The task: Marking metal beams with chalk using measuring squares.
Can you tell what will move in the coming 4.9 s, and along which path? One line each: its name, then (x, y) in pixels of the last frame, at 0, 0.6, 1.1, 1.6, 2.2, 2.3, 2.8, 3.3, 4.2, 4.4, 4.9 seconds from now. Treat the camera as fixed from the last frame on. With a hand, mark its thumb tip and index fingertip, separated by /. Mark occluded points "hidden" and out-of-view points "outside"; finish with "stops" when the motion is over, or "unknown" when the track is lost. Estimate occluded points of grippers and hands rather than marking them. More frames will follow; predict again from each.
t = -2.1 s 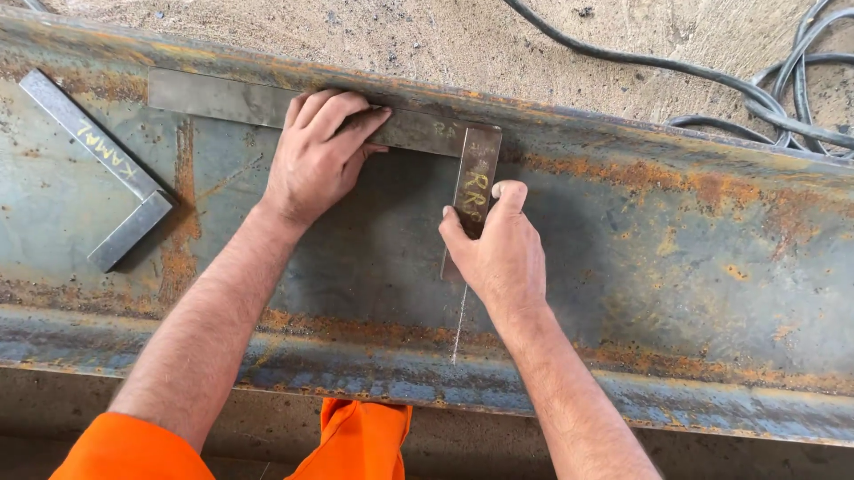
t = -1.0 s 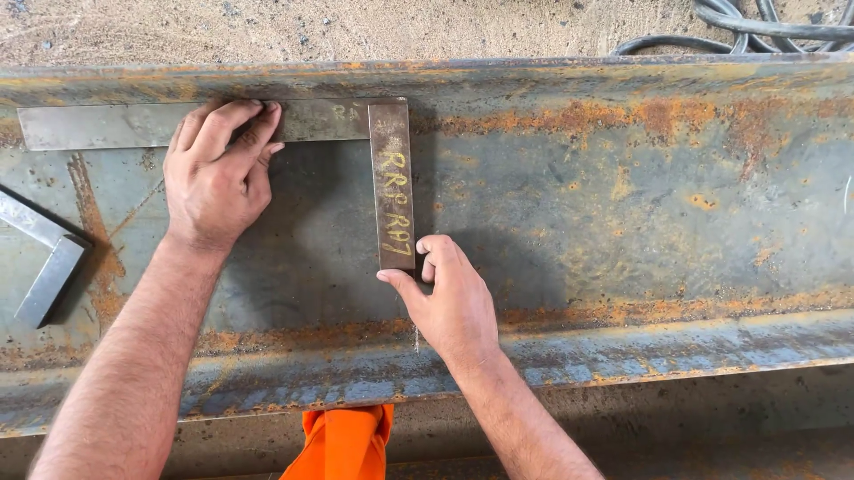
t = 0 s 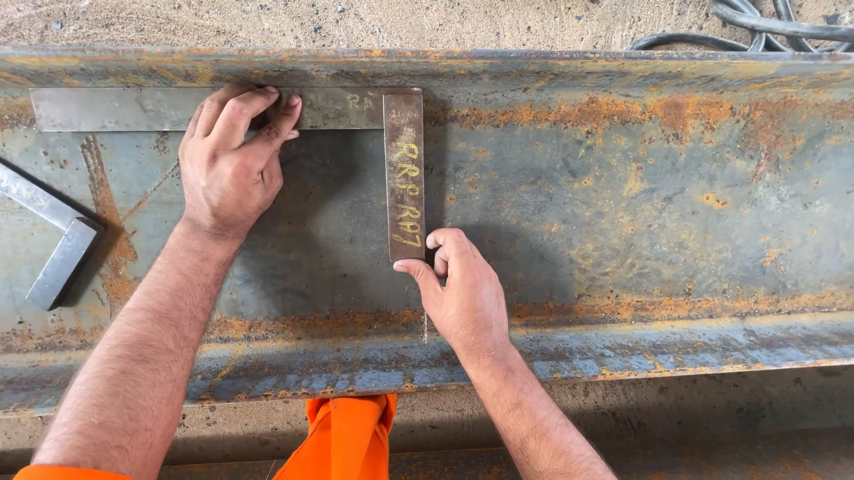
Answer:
large steel try square with brown stock: (315, 109) (312, 109) (316, 111) (315, 108) (314, 111) (311, 113) (307, 123) (307, 130) (318, 130) stops
white chalk stick: hidden hidden hidden hidden hidden hidden hidden hidden (482, 146) (464, 148) (427, 139)
left hand: (284, 126)/(297, 109) (286, 123)/(294, 112) (284, 129)/(296, 109) (275, 121)/(291, 110) (278, 124)/(290, 113) (272, 125)/(288, 115) (263, 144)/(282, 116) (272, 137)/(286, 123) (269, 146)/(294, 126) (272, 147)/(294, 126) (281, 147)/(298, 125)
right hand: (399, 267)/(433, 251) (400, 267)/(431, 247) (379, 265)/(432, 237) (381, 268)/(429, 239) (381, 267)/(427, 238) (379, 269)/(425, 239) (380, 273)/(426, 246) (382, 281)/(433, 249) (468, 164)/(472, 149) (456, 148)/(462, 135) (416, 141)/(424, 128)

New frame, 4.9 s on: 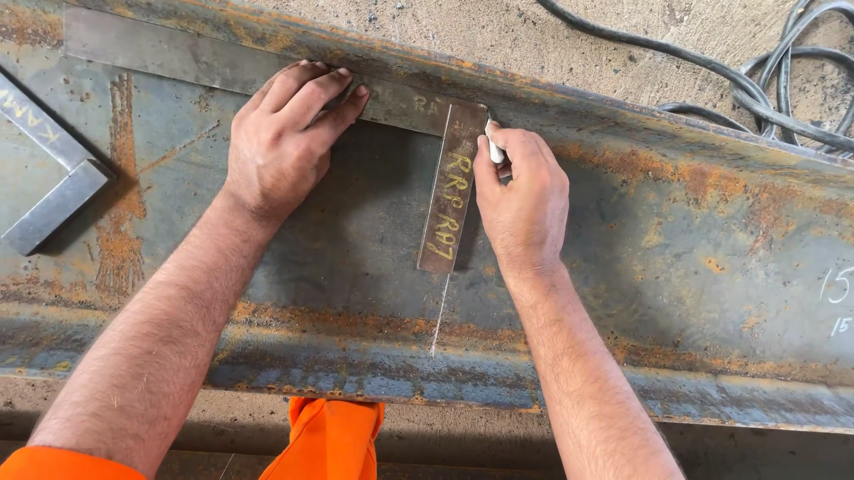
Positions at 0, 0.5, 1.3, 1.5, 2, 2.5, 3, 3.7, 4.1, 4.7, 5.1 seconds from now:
large steel try square with brown stock: (382, 103) (376, 94) (379, 85) (379, 89) (292, 41) (235, 76) (449, 352) (445, 340) (417, 315) (399, 313) (361, 296)
white chalk stick: (494, 141) (472, 286) (475, 244) (488, 273) (661, 315) (614, 365) outside outside outside outside outside
left hand: (333, 114)/(359, 95) (326, 95)/(353, 89) (326, 91)/(354, 78) (325, 99)/(352, 81) (222, 79)/(252, 49) (210, 104)/(181, 34) (325, 347)/(269, 368) (307, 445)/(331, 451) (321, 405)/(321, 378) (312, 408)/(302, 377) (298, 415)/(277, 374)
right hand: (482, 140)/(493, 129) (466, 278)/(469, 270) (466, 236)/(473, 229) (489, 286)/(487, 271) (649, 256)/(656, 279) (577, 360)/(578, 362) (587, 477)/(610, 402) (372, 454)/(377, 440) (362, 438)/(368, 437) outside outside

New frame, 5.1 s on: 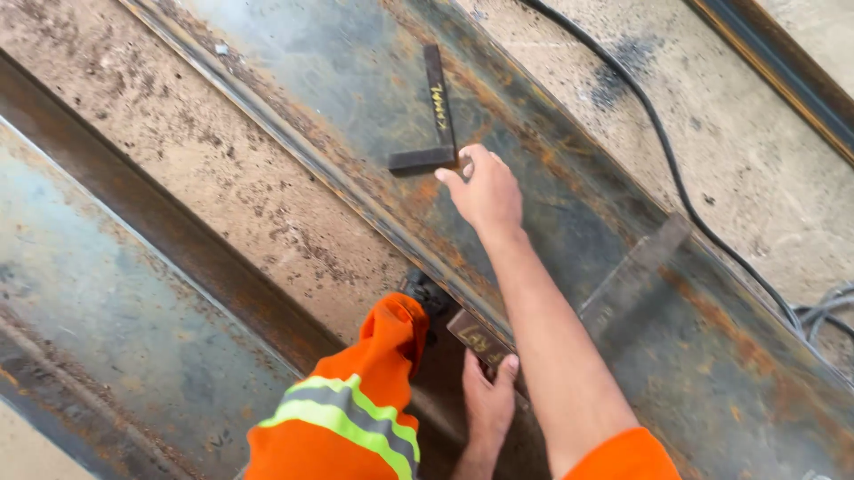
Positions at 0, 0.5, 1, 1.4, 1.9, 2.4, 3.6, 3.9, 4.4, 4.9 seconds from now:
large steel try square with brown stock: (608, 301) (592, 303) (585, 318) (586, 301) (597, 305) (605, 308) stops
small steel try square marked KAMAL: (442, 120) (443, 136) (673, 302) (652, 309) (645, 296) stops
white chalk stick: (467, 169) (558, 249) (674, 352) (658, 330) (648, 314) (647, 312) (638, 306) stops
left hand: (515, 356)/(493, 332) (526, 345)/(497, 323) (513, 343)/(490, 323) (514, 337)/(495, 327) (526, 342)/(510, 329) (532, 344)/(515, 329) stops
right hand: (444, 175)/(469, 162) (434, 159)/(447, 167) (673, 303)/(666, 295) (662, 312)/(661, 308) (653, 315)/(653, 308) (650, 314)/(651, 311) (644, 312)/(644, 304) stops

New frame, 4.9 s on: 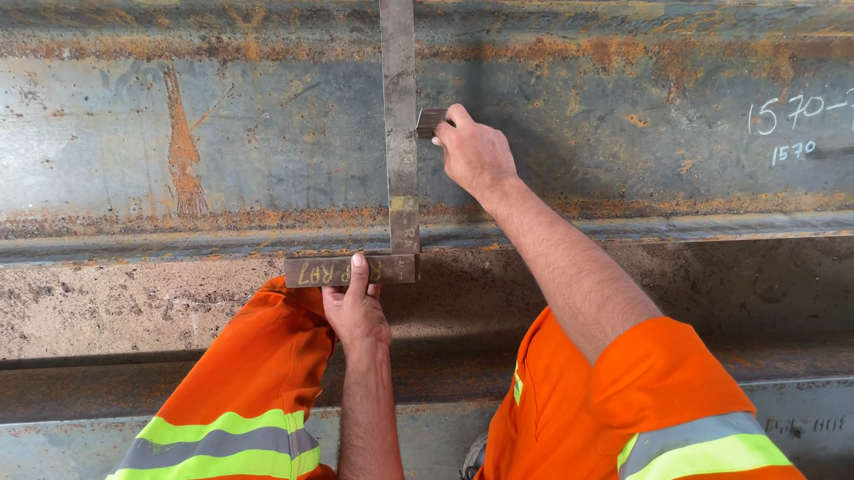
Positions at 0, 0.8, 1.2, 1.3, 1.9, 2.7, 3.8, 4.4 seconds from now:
large steel try square with brown stock: (402, 165) (397, 168) (396, 164) (395, 161) (391, 159) (388, 158) (386, 179) (384, 175)
white chalk stick: (436, 141) (440, 195) (442, 224) (447, 232) (417, 266) (413, 275) (409, 24) (416, 22)
right hand: (441, 143)/(442, 139) (457, 143)/(468, 109) (440, 236)/(436, 225) (436, 238)/(439, 230) (413, 273)/(421, 265) (407, 285)/(418, 276) (407, 29)/(411, 22) (413, 27)/(419, 20)

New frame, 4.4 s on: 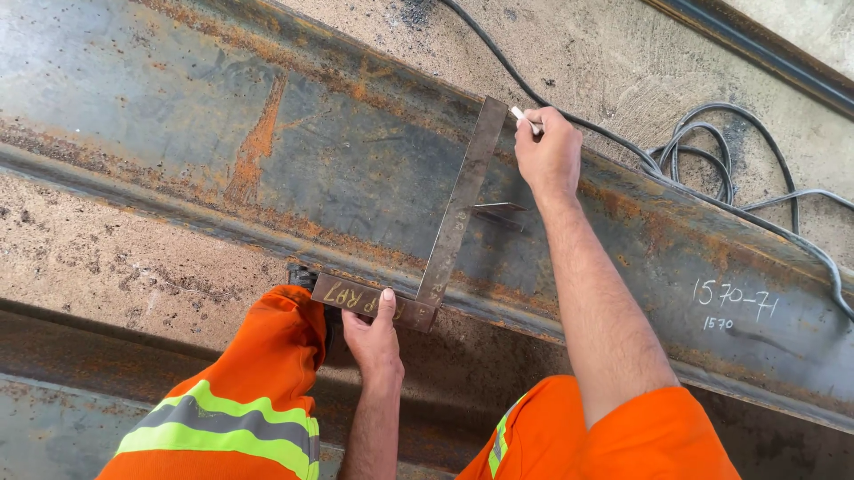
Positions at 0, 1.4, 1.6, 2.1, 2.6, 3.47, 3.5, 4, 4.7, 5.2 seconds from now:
large steel try square with brown stock: (454, 227) (341, 92) (349, 98) (362, 61) stops
small steel try square marked KAMAL: (491, 209) (496, 188) (499, 179) (538, 166) (454, 235) (438, 227) (439, 226) (438, 217) (439, 212) (441, 210)
white chalk stick: (524, 120) (517, 209) (509, 211) (526, 209) (638, 202) (672, 211) (674, 211) (674, 205) (661, 195) (658, 186)
left hand: (387, 293)/(368, 288) (250, 177)/(258, 176) (279, 183)/(278, 183) (398, 168)/(380, 150) (453, 259)/(448, 233) (427, 236)/(437, 223) (426, 235)/(436, 222) (425, 227)/(432, 214) (426, 224)/(434, 209) (427, 222)/(436, 207)
right hand: (522, 123)/(527, 119) (505, 213)/(515, 196) (504, 212)/(506, 203) (499, 213)/(504, 199) (601, 205)/(596, 207) (620, 204)/(625, 202) (622, 205)/(627, 203) (630, 205)/(640, 190) (615, 199)/(625, 179) (614, 194)/(630, 165)

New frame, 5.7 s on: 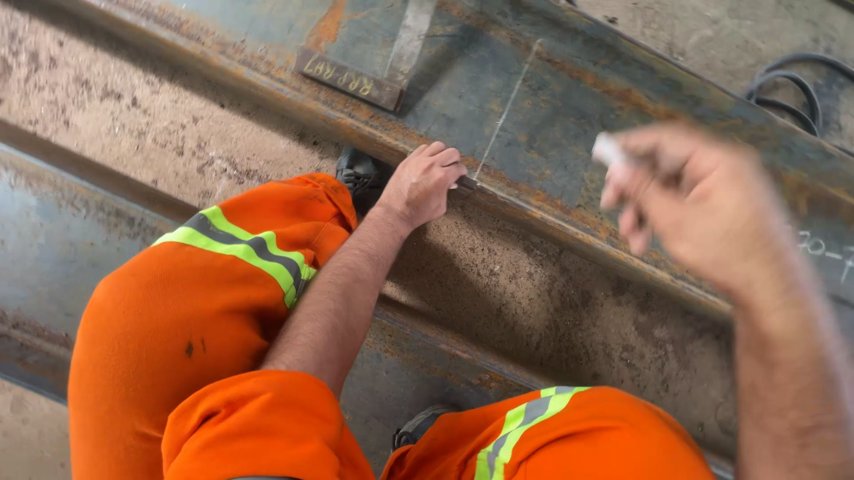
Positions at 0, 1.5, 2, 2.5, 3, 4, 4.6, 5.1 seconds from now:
small steel try square marked KAMAL: (467, 183) (462, 187) (459, 188) (462, 184) outside (478, 38) (504, 48) (503, 59)
white chalk stick: (611, 152) (469, 232) (462, 215) (596, 205) (634, 208) (625, 74) (595, 82) (598, 85)
left hand: (446, 181)/(460, 173) (441, 186)/(455, 175) (443, 189)/(455, 176) (443, 182)/(456, 177) outside (459, 49)/(470, 46) (481, 47)/(500, 47) (480, 55)/(496, 56)
right hand: (611, 170)/(598, 160) (473, 233)/(465, 230) (460, 215)/(456, 213) (598, 208)/(591, 187) (630, 212)/(635, 207) (610, 79)/(607, 71) (586, 85)/(582, 76) (589, 89)/(585, 79)

